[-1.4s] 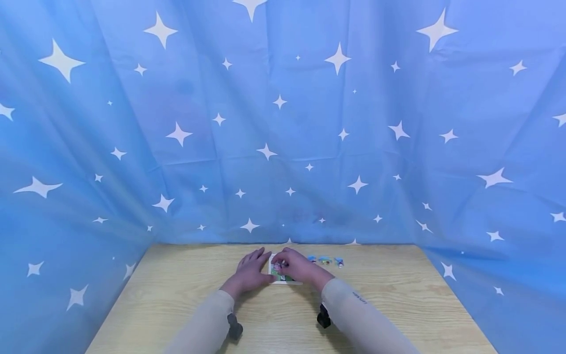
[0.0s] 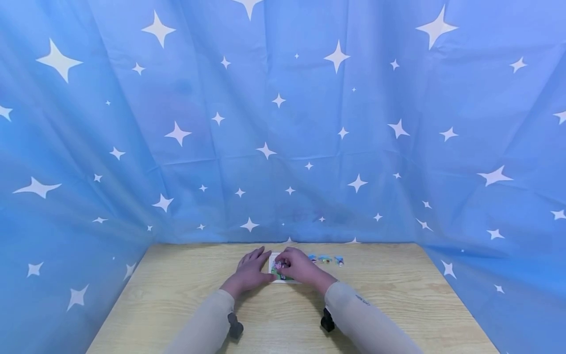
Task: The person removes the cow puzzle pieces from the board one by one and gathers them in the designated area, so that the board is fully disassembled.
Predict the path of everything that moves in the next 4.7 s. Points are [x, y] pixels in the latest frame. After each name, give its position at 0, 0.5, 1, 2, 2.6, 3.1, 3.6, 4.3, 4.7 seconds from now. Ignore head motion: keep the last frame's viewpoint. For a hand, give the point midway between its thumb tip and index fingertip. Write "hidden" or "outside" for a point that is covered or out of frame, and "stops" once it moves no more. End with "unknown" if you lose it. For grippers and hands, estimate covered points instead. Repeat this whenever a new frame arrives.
pink cow face puzzle piece: [279, 265] [285, 260] [293, 260] [315, 261] [317, 262] [316, 268] stops
right hand: [282, 267] [287, 261] [296, 262] [320, 263] [322, 264] [321, 270] stops

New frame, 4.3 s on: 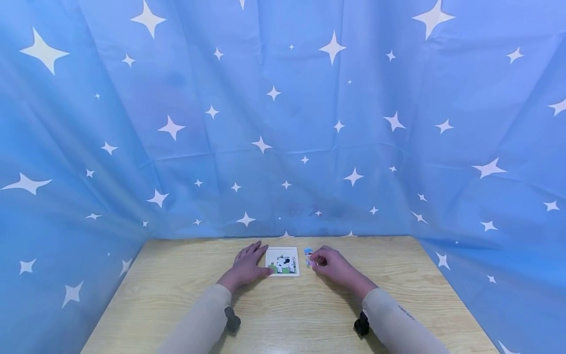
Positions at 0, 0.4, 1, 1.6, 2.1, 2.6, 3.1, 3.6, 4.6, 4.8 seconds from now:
white cow body puzzle piece: [281, 261] [281, 261] [281, 261] [281, 261] [282, 262] [282, 260] [282, 258] [281, 258] [302, 258] [307, 259]
right hand: [318, 265] [315, 262] [294, 260] [286, 262] [286, 263] [287, 261] [288, 259] [288, 258] [310, 257] [315, 258]

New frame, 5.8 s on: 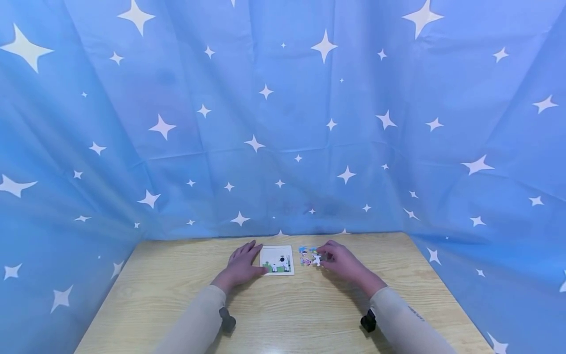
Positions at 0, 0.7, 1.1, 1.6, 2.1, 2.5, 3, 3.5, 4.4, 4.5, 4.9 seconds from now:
right hand: [325, 258] [326, 260] [325, 261] [326, 261] [326, 261] [316, 260] [294, 258] [289, 261] stops

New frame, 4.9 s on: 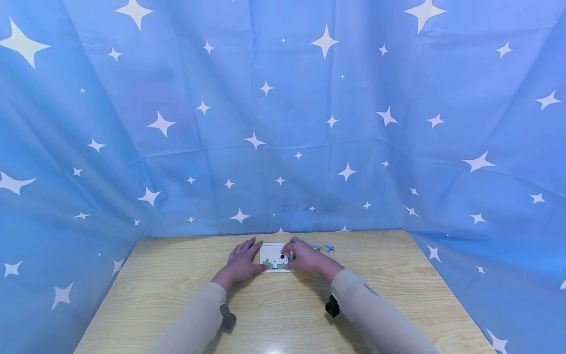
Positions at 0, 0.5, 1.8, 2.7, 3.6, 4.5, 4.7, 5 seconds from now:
black-spotted puzzle piece: [286, 257] [286, 256] [292, 252] [311, 254] [326, 256] [331, 259] stops
right hand: [289, 261] [289, 260] [297, 254] [318, 253] [334, 256] [339, 259] stops

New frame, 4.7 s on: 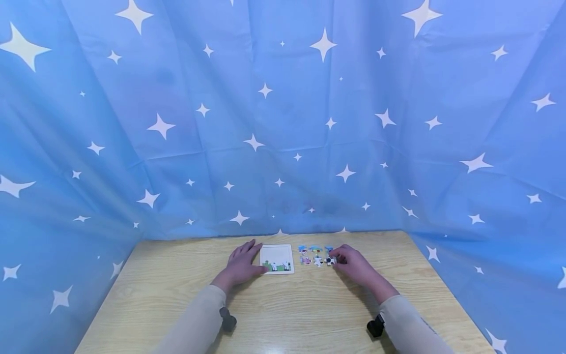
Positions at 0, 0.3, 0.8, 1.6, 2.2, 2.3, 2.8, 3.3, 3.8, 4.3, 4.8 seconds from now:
right hand: [338, 261] [339, 261] [338, 261] [338, 261] [304, 263] [296, 263] [276, 265] stops

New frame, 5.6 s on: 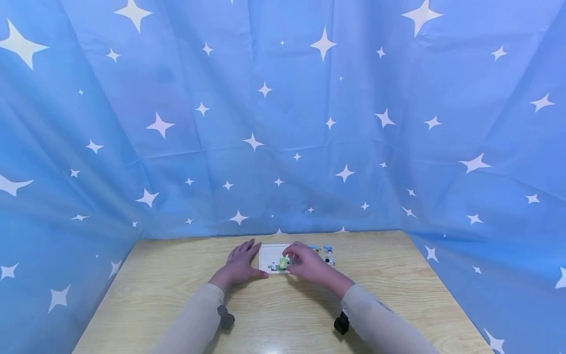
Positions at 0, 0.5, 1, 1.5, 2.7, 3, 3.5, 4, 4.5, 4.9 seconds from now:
green grass corner puzzle piece: [285, 263] [297, 263] [303, 266] [305, 269] [306, 273] [306, 273] [306, 273] [305, 273] hidden hidden
right hand: [291, 263] [303, 264] [310, 267] [312, 270] [312, 275] [312, 274] [312, 274] [305, 270] [285, 264] [280, 268]

